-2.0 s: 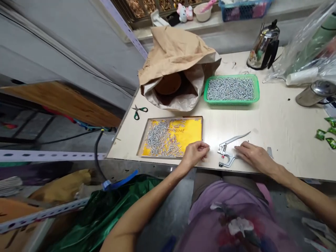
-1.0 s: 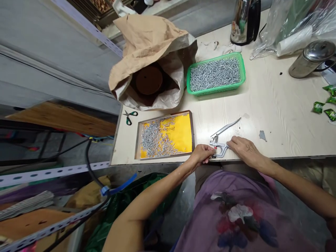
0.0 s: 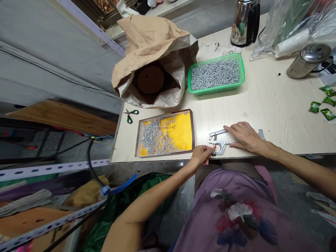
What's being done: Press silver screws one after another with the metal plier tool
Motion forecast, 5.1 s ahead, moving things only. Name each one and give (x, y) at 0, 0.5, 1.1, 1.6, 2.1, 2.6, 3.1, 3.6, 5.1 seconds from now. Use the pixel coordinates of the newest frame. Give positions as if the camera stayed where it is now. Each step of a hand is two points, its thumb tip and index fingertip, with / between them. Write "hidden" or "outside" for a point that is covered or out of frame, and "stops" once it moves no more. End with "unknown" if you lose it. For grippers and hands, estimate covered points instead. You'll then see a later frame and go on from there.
metal plier tool: (222, 141) (231, 139) (233, 139) (220, 141) (216, 139) (214, 144) (212, 142) (219, 142) (221, 143)
silver screw: hidden hidden hidden hidden hidden hidden (188, 135) hidden (213, 151)
left hand: (214, 148)/(213, 153) (227, 144)/(231, 130) (230, 142)/(229, 140) (247, 163)/(245, 147) (223, 165)/(226, 159) (168, 133)/(168, 134) (185, 136)/(188, 136) (203, 149)/(206, 151) (213, 151)/(211, 155)
right hand: (228, 142)/(223, 128) (232, 144)/(227, 126) (233, 140)/(234, 140) (233, 125)/(233, 125) (212, 151)/(214, 153) (208, 96)/(209, 99) (219, 133)/(217, 133) (227, 145)/(229, 148) (229, 145)/(226, 131)

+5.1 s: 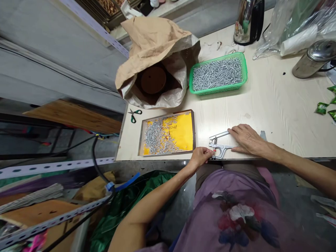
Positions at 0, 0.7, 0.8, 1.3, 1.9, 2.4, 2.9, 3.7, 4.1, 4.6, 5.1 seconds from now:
metal plier tool: (222, 144) (234, 142) (233, 139) (232, 139) (219, 139) stops
silver screw: (214, 152) hidden hidden hidden hidden (198, 130) hidden hidden hidden hidden hidden
left hand: (214, 152)/(212, 156) (231, 147)/(232, 138) (231, 143)/(230, 137) (231, 140)/(229, 137) (237, 171)/(234, 153) (238, 176)/(234, 153) (249, 170)/(243, 146) (175, 120)/(177, 122) (172, 124)/(175, 126) (170, 126)/(173, 128) (215, 146)/(214, 151)
right hand: (231, 146)/(227, 133) (237, 144)/(236, 138) (238, 139)/(235, 137) (237, 137)/(235, 138) (216, 150)/(218, 150) (199, 128)/(198, 130) (222, 124)/(219, 125) (228, 143)/(226, 143) (228, 144)/(224, 140) (230, 143)/(225, 141) (234, 143)/(226, 143)

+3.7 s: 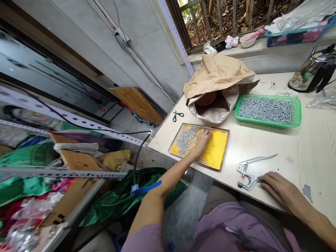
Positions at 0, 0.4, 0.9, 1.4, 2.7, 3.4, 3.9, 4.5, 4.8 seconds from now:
metal plier tool: (251, 174) (251, 174) (252, 173) (252, 174) (252, 175) (268, 179) (268, 179) (250, 178) (253, 173)
left hand: (209, 134)/(210, 136) (205, 136)/(207, 139) (204, 138)/(205, 140) (243, 177)/(240, 181) (240, 176)/(237, 179) (262, 184)/(265, 171) (261, 182)/(260, 175) (283, 225)/(281, 196) (263, 209)/(265, 198)
right hand: (262, 181)/(257, 179) (261, 181)/(256, 175) (262, 181)/(255, 176) (267, 183)/(256, 178) (258, 180)/(261, 168) (271, 185)/(271, 173) (270, 182)/(269, 178) (260, 165)/(255, 165) (235, 182)/(237, 183)

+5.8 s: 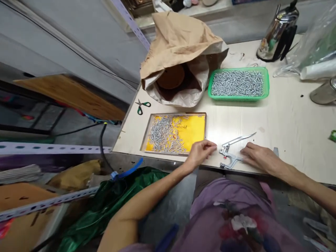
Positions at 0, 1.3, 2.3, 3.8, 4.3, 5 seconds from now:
metal plier tool: (233, 153) (234, 154) (242, 153) (230, 153) (231, 154) (234, 153)
silver screw: (217, 146) (225, 160) hidden hidden hidden hidden
left hand: (215, 146)/(214, 146) (223, 161)/(219, 166) (239, 161)/(240, 149) (257, 185)/(256, 162) (196, 139)/(198, 137) (177, 120)/(180, 124)
right hand: (241, 156)/(242, 157) (246, 161)/(244, 164) (246, 157)/(242, 143) (242, 136)/(240, 138) (216, 149)/(217, 153) (240, 116)/(234, 117)

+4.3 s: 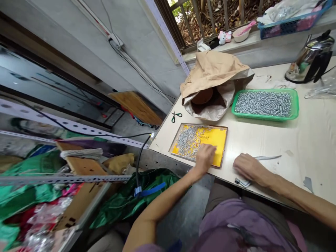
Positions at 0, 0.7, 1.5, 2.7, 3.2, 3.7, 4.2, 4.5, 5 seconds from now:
metal plier tool: (250, 172) (253, 172) (253, 172) (257, 174) (266, 177) (266, 174) (249, 170) (250, 168) (250, 173)
left hand: (216, 151)/(218, 149) (201, 131)/(203, 135) (244, 177)/(240, 179) (251, 181)/(251, 172) (260, 181)/(263, 171) (260, 177)/(262, 167) (278, 210)/(279, 187) (259, 209)/(267, 200) (198, 141)/(197, 143)
right hand: (234, 164)/(235, 168) (262, 135)/(256, 135) (268, 183)/(266, 187) (266, 181)/(260, 164) (268, 182)/(268, 173) (267, 176)/(266, 169) (266, 154)/(265, 156) (235, 173)/(238, 176) (250, 132)/(246, 132)

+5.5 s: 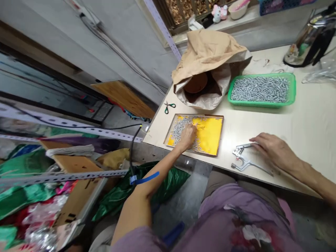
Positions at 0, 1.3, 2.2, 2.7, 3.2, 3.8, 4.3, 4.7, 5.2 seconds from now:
metal plier tool: (247, 157) (247, 159) (248, 160) (260, 162) (259, 159) (247, 155) (244, 152) (246, 158) (248, 155)
left hand: (194, 130)/(197, 132) (235, 165)/(233, 168) (239, 164)/(236, 161) (253, 166)/(258, 154) (256, 161)/(252, 157) (276, 189)/(275, 167) (229, 166)/(230, 164) (196, 130)/(195, 132) (209, 139)/(210, 140)
right hand: (253, 144)/(249, 143) (252, 170)/(254, 147) (255, 165)/(249, 151) (263, 167)/(262, 155) (263, 157)/(262, 160) (260, 137)/(260, 138) (228, 156)/(230, 160) (248, 103)/(245, 105) (258, 149)/(252, 148)

